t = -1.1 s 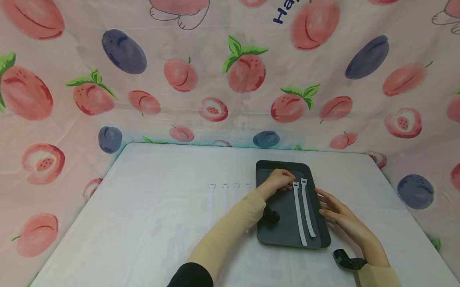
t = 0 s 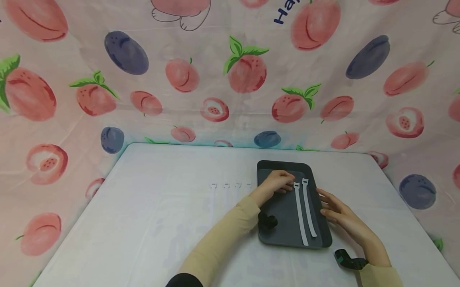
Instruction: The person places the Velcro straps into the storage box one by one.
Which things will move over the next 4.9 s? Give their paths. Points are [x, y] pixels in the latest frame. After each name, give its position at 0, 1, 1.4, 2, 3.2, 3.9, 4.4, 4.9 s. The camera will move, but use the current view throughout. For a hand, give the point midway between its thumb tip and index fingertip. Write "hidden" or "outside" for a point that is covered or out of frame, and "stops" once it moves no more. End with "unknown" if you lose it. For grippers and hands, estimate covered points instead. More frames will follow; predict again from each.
left hand: [295, 178] [292, 181] [291, 183] [283, 185] [242, 180] [221, 174] [211, 173] [208, 176]

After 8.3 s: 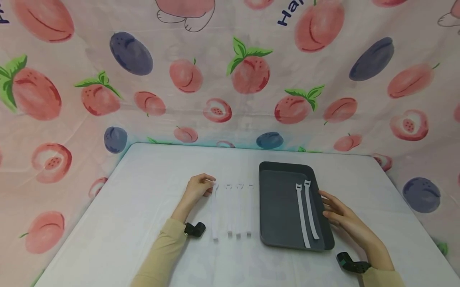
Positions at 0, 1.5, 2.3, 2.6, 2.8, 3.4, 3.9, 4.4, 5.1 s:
white Velcro strap: [214, 212] [213, 212] [214, 217] [212, 219] [212, 219] [213, 220] [216, 220] [223, 218] [244, 215]
left hand: [215, 182] [214, 182] [215, 183] [215, 183] [216, 183] [218, 185] [222, 185] [229, 181] [253, 176]

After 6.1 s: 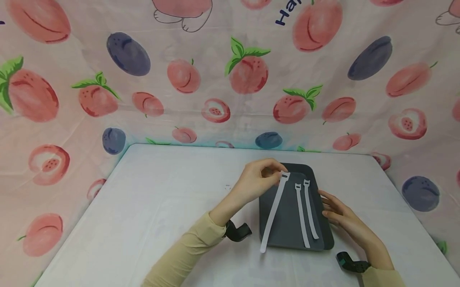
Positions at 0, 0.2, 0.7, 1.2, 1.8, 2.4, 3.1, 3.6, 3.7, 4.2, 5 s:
white Velcro strap: [274, 210] [278, 208] [286, 206] [288, 199] [290, 198] [289, 202] [293, 210] stops
left hand: [285, 172] [289, 170] [295, 167] [295, 164] [295, 164] [293, 170] [292, 180] [291, 183] stops

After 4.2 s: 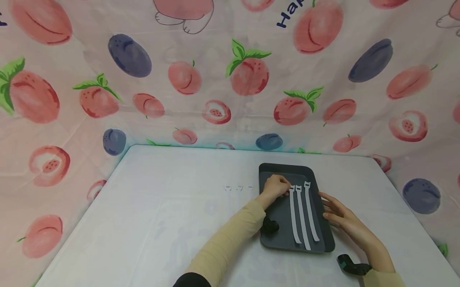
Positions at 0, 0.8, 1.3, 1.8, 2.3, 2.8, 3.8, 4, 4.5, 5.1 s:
left hand: [291, 186] [290, 186] [291, 187] [291, 190] [287, 191] [276, 194] [241, 191] [235, 189] [228, 186] [225, 182]

